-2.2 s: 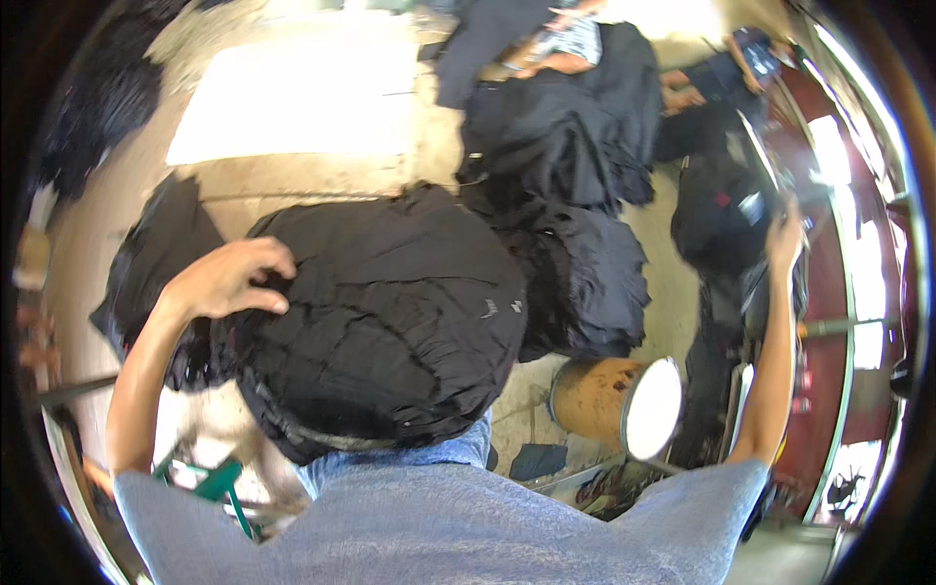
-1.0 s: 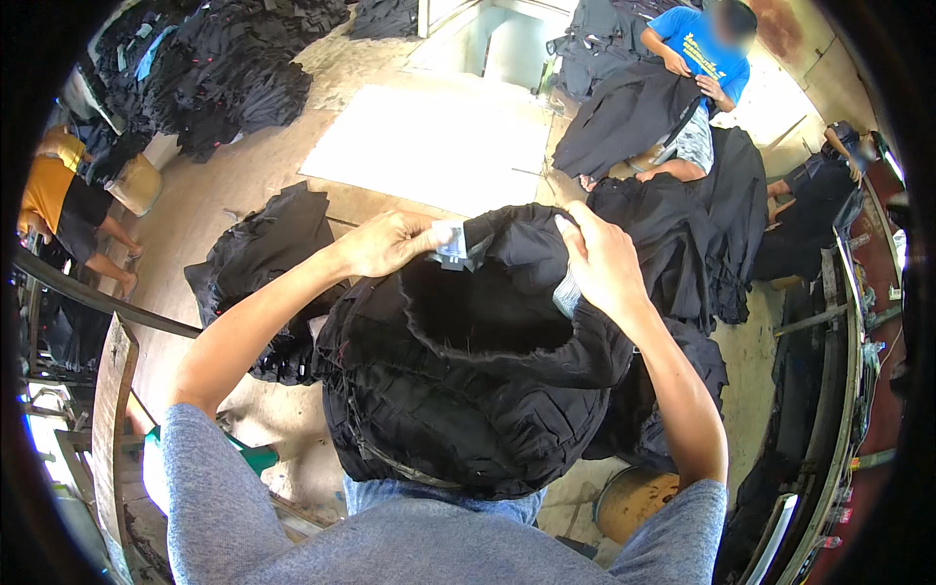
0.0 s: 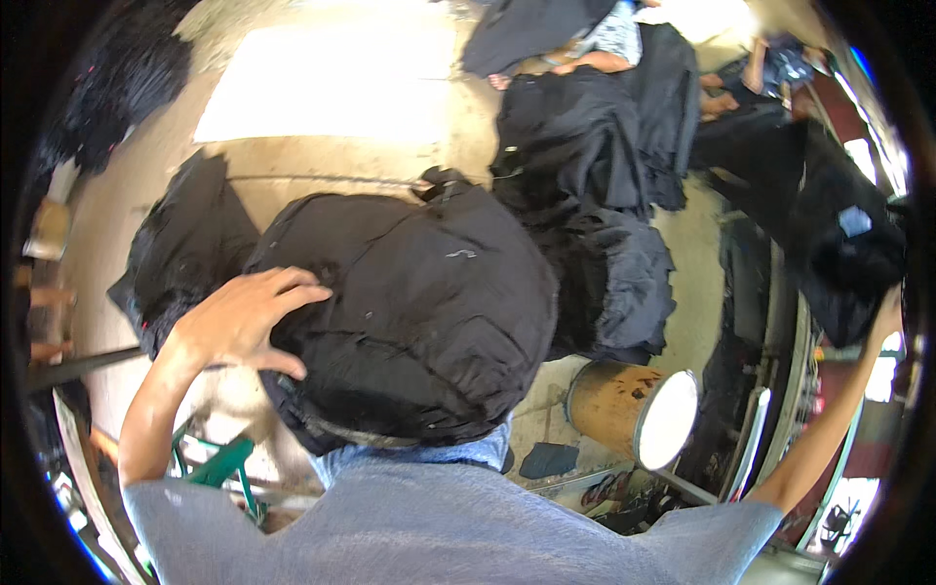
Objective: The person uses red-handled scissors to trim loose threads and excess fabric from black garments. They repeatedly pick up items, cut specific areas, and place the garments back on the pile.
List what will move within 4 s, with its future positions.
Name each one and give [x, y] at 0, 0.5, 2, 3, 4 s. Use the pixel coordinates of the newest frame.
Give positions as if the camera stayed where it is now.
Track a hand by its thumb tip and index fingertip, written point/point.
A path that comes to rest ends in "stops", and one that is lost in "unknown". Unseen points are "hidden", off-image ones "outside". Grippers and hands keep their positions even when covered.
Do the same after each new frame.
black pants with white lettering: [417, 300] [379, 308] [745, 148] hidden hidden
black pants with white stripe marks: hidden hidden [409, 304] [379, 262] [592, 114]
left hand: [301, 374]/[321, 295] [312, 311]/[319, 285] [299, 350]/[307, 296] [337, 216]/[333, 190] [307, 298]/[324, 236]

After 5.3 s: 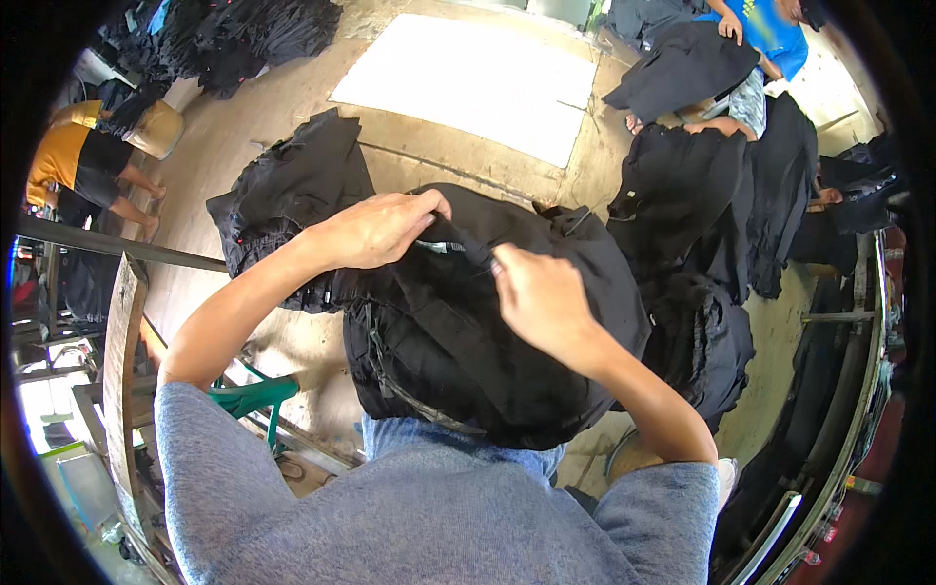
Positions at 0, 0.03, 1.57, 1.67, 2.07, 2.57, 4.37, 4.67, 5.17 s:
black pants with thin white line logo: [490, 292] [492, 289] hidden [886, 327] hidden hidden hidden hidden hidden
black pants: hidden hidden [506, 302] [506, 302] [506, 302] [496, 287] [869, 353] hidden hidden
black pants with striped inner label: hidden hidden hidden hidden hidden hidden [493, 309] [497, 314] [503, 292]
left hand: [424, 230]/[440, 211] [430, 231]/[448, 208] [375, 312]/[413, 275] [374, 308]/[411, 271] [379, 315]/[417, 265] [368, 296]/[407, 256] [426, 306]/[442, 286] [474, 214]/[484, 198] [452, 223]/[486, 193]
right hand: [486, 263]/[497, 250] [503, 248]/[513, 240] unknown

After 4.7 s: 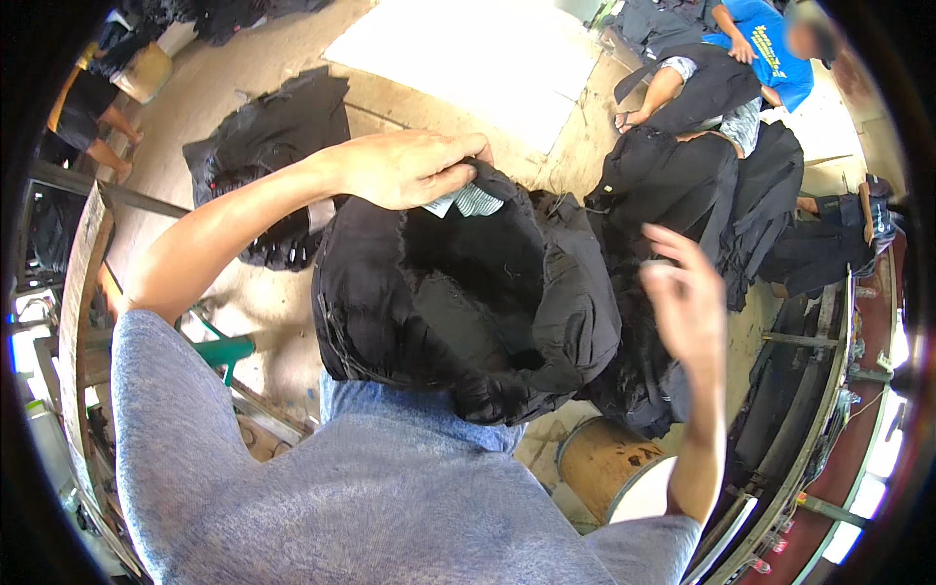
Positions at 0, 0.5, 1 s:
black pants with striped inner label: [475, 285] [485, 263] [521, 270]
left hand: [466, 180]/[476, 167] [444, 186]/[481, 160] [497, 171]/[512, 155]
right hand: [651, 273]/[663, 240] [548, 205]/[557, 202] [570, 204]/[576, 196]

